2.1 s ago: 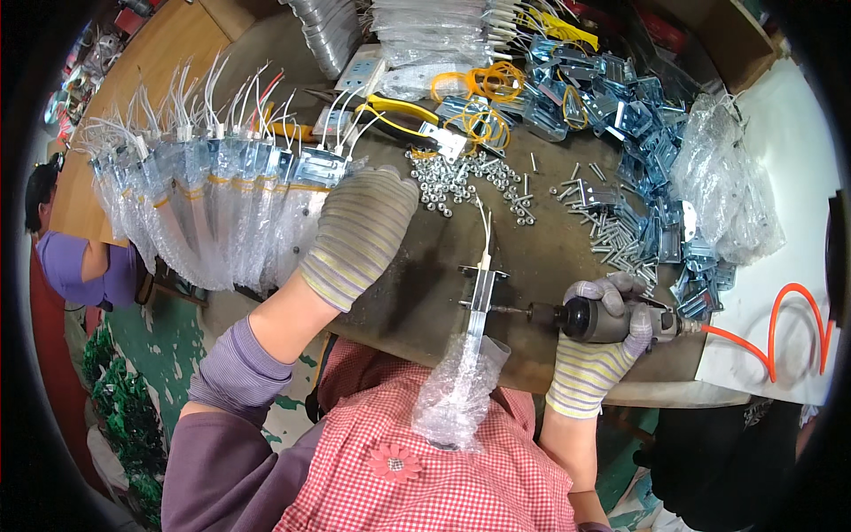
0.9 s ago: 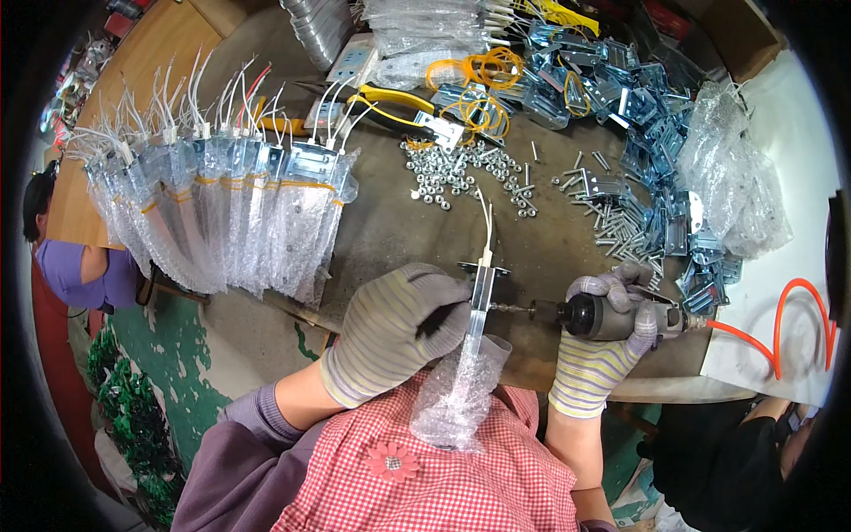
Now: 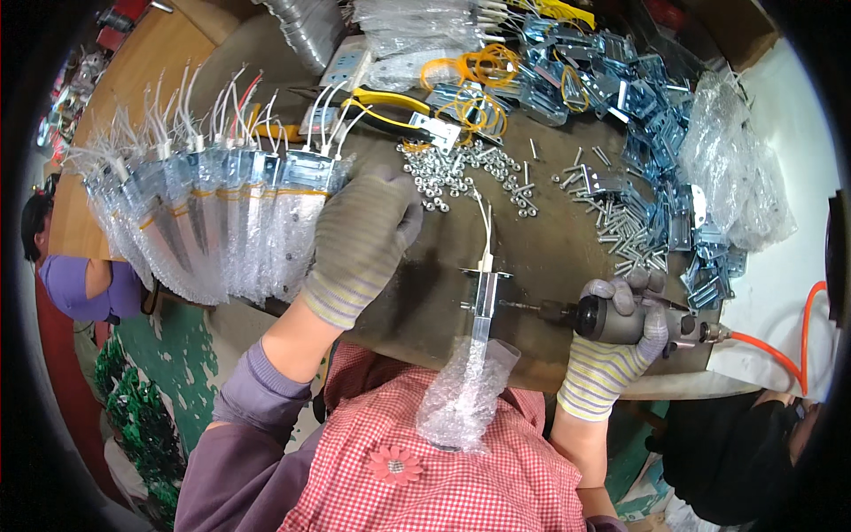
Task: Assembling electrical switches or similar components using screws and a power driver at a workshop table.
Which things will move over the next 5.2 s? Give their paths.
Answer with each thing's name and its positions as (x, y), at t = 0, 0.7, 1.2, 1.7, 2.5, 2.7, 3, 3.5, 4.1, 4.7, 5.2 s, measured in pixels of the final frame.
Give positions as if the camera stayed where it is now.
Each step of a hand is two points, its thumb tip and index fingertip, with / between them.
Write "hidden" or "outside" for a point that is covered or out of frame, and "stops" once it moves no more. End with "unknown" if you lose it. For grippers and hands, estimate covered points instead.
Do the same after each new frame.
pneumatic screwdriver with orange hose: (622, 321) (610, 318) (604, 315) (599, 314) (604, 310) (604, 312) (604, 311) (676, 296) (687, 275) stops
bubble-wrapped heating plate with white wires: (476, 354) (476, 354) (470, 355) (461, 352) (448, 351) (450, 356) (452, 353) (481, 327) (517, 370) (411, 268) (465, 297)
yellow rubber band: hidden hidden hidden hidden hidden hidden hidden hidden hidden (485, 288) (414, 321)
small steel nut: hidden (427, 249) (461, 305) (452, 304) hidden hidden hidden hidden hidden hidden hidden
left hand: (411, 211)/(414, 197) (415, 259)/(415, 244) (448, 318)/(443, 294) (441, 320)/(441, 296) (418, 294)/(420, 278) (474, 338)/(466, 309) (440, 336)/(431, 312) (488, 323)/(511, 288) (467, 345)/(488, 321) (370, 304)/(438, 267) (404, 295)/(434, 267)
right hand: (659, 311)/(663, 275) (650, 312)/(650, 270) (643, 303)/(648, 270) (636, 302)/(644, 269) (631, 295)/(633, 247) (629, 297)/(632, 266) (630, 289)/(630, 256) (679, 256)/(690, 230) (499, 125)/(483, 96) (545, 245)/(531, 241) (641, 318)/(592, 241)

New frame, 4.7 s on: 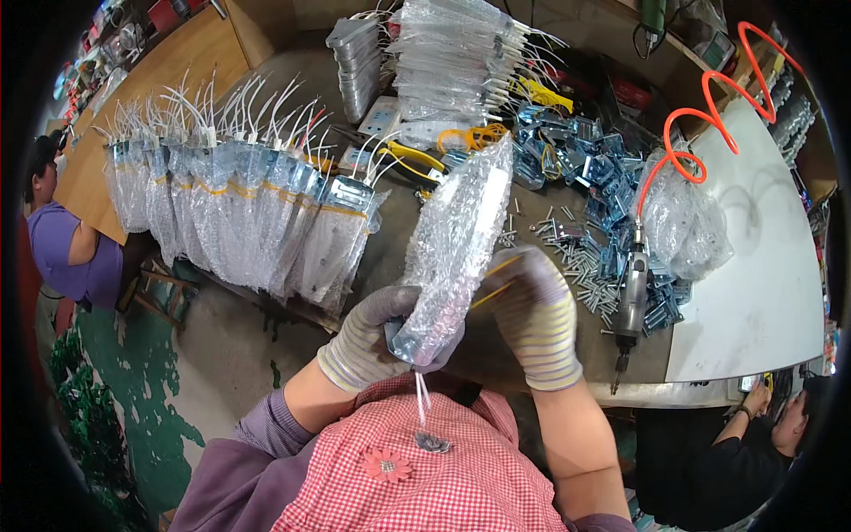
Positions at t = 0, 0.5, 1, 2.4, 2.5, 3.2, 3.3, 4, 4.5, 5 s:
bubble-wrapped heating plate with white wires: (452, 259) (481, 287) (477, 287) hidden hidden (335, 234) stops
bubble-wrapped heating plate with red and white wires: hidden hidden hidden (434, 110) (432, 106) (459, 306) (454, 304) (471, 317) (486, 337) (479, 341)
blue metal bracket: hidden hidden hidden hidden hidden hidden hidden (558, 244) (502, 282) (501, 292)
yellow rubber band: (495, 282) (441, 306) (487, 263) hidden hidden (345, 203) stops
left hand: (411, 291)/(453, 277) (430, 293)/(445, 283) (375, 244)/(420, 217) (430, 139)/(422, 119) (430, 132)/(422, 114) (468, 329)/(474, 258) (477, 337)/(504, 285) (491, 293)/(498, 284) (505, 321)/(509, 317) (498, 324)/(509, 328)
right hand: (531, 263)/(520, 262) (600, 317)/(561, 266) (506, 277)/(475, 276) (479, 310)/(478, 304) (478, 310)/(476, 304) (476, 330)/(480, 302) (472, 334)/(470, 306) (575, 254)/(573, 246) (518, 302)/(517, 279) (523, 307)/(521, 281)

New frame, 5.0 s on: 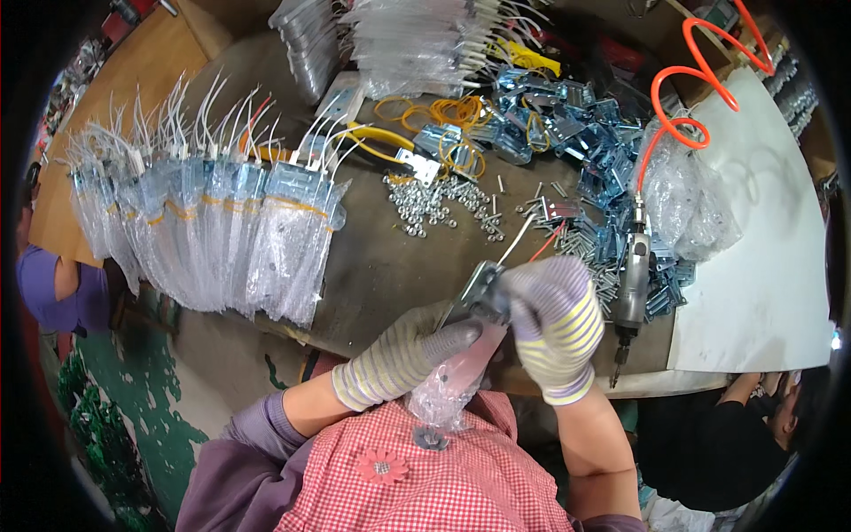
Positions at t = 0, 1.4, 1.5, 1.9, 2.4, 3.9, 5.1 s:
bubble-wrapped heating plate with red and white wires: (461, 346) (444, 327) (444, 327) (442, 325) (448, 331) (475, 357) (463, 363)
blue metal bracket: (483, 293) (453, 272) (457, 274) (455, 271) (461, 274) (478, 275) (483, 285)
blue metal bracket: (560, 210) (560, 210) (560, 210) (560, 210) (560, 210) (481, 321) (462, 284)
steel screw: hidden hidden hidden (498, 297) (469, 292) hidden hidden
left hand: (481, 330)/(495, 327) (430, 291)/(452, 302) (439, 293)/(460, 300) (434, 287)/(460, 302) (445, 303)/(458, 296) (461, 316)/(454, 292) (446, 346)/(478, 302)
right hand: (509, 306)/(505, 281) (499, 295)/(512, 282) (491, 300)/(501, 289) (510, 303)/(519, 271) (481, 303)/(488, 284) (486, 382)/(492, 291) (604, 307)/(632, 272)

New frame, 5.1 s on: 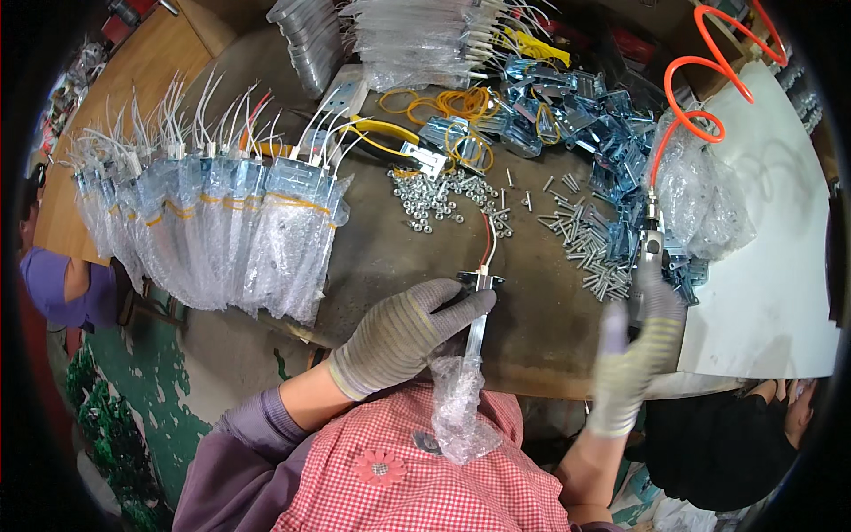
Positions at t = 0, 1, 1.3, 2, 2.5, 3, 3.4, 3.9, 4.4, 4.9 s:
pneumatic screwdriver with orange hose: (646, 277) (600, 330) (596, 328) stops
blue metal bracket: (492, 282) (489, 283) (488, 283) (489, 290) (489, 290) (489, 292) (490, 292) (486, 294) (483, 294) (480, 301)
blue metal bracket: (469, 281) (463, 278) (463, 279) (466, 287) (466, 287) (467, 287) (467, 287) (466, 287) (463, 292) (460, 298)
left hand: (452, 344)/(486, 299) (452, 327)/(488, 292) (455, 330)/(488, 292) (412, 242)/(424, 208) (391, 231)/(396, 220) (452, 317)/(450, 300) (451, 316)/(450, 299) (479, 330)/(451, 309) (465, 303)/(444, 292) (436, 223)/(425, 217)
right hand: (616, 307)/(646, 270) (632, 324)/(631, 296) (629, 323)/(628, 290) (624, 320)/(625, 294) (628, 318)/(625, 288) (628, 319)/(626, 287) (626, 318)/(624, 283) (624, 314)/(616, 264) (633, 321)/(624, 279) (625, 317)/(620, 278)

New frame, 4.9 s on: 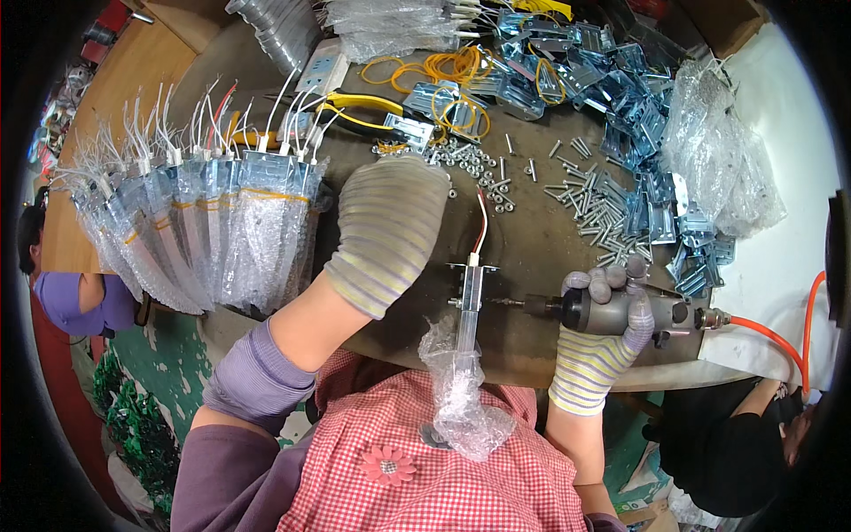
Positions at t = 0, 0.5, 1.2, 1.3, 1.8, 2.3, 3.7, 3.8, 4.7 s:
pneumatic screwdriver with orange hose: (608, 311) (599, 308) (595, 304) (595, 305) (594, 303) (594, 303) (690, 233) (675, 236) (671, 252)
bubble-wrapped heating plate with red and white wires: (464, 356) (470, 356) (473, 354) (474, 354) (469, 355) (451, 355) (499, 222) (526, 281) (413, 229)
blue metal bracket: (483, 282) (491, 281) (491, 279) (492, 279) (488, 280) (468, 279) hidden hidden (372, 335)
blue metal bracket: (461, 279) (468, 277) (469, 276) (470, 276) (466, 278) (445, 276) hidden hidden hidden
small steel nut: hidden (457, 300) (459, 300) (460, 300) (456, 301) (437, 300) hidden hidden hidden
left hand: (431, 200)/(418, 194) (447, 316)/(437, 298) (444, 316)/(435, 298) (435, 316)/(433, 299) (439, 318)/(439, 297) (433, 322)/(430, 304) (498, 291)/(487, 210) (491, 320)/(496, 263) (355, 303)/(417, 272)
right hand: (642, 304)/(638, 258) (636, 297)/(630, 255) (633, 296)/(628, 252) (631, 295)/(627, 251) (634, 295)/(625, 255) (626, 289)/(616, 232) (676, 240)/(724, 221) (676, 248)/(713, 224) (479, 236)/(484, 222)

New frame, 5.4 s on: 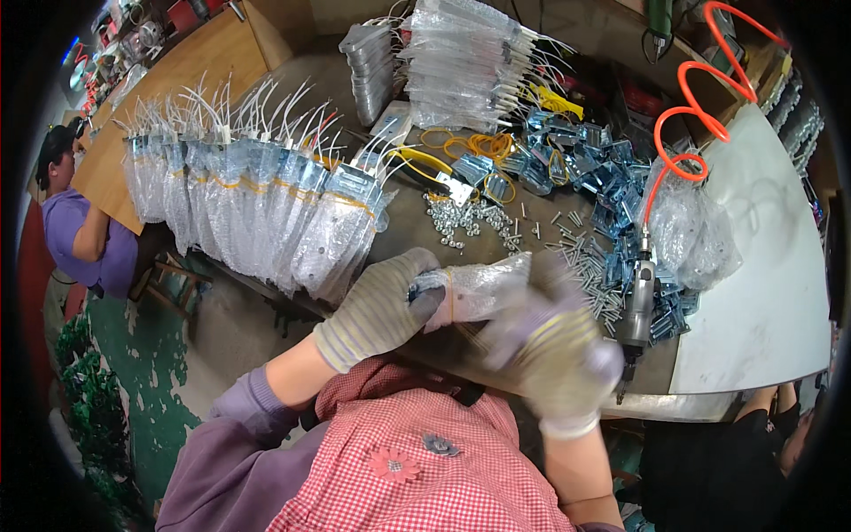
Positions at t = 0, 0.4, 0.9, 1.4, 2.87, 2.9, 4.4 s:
bubble-wrapped heating plate with red and white wires: (472, 290) (482, 284) (348, 205) (338, 222) stops
bubble-wrapped heating plate with white wires: hidden hidden hidden hidden (499, 308) (498, 294) (474, 320)
blue metal bracket: (423, 287) (473, 237) (352, 157) hidden (354, 176) stops
yellow rubber band: (451, 294) (499, 251) (349, 188) hidden (344, 199) stops
left hand: (442, 289)/(435, 271) (354, 183)/(443, 180) (357, 206)/(308, 139) (474, 75)/(473, 31) (511, 337)/(531, 286) (517, 333)/(535, 288) (474, 264)/(508, 299)
right hand: (569, 332)/(518, 267) (520, 274)/(486, 283) (478, 311)/(477, 301) (488, 311)/(487, 306) (541, 281)/(533, 261) (558, 259)/(551, 246) (571, 234)/(570, 216)

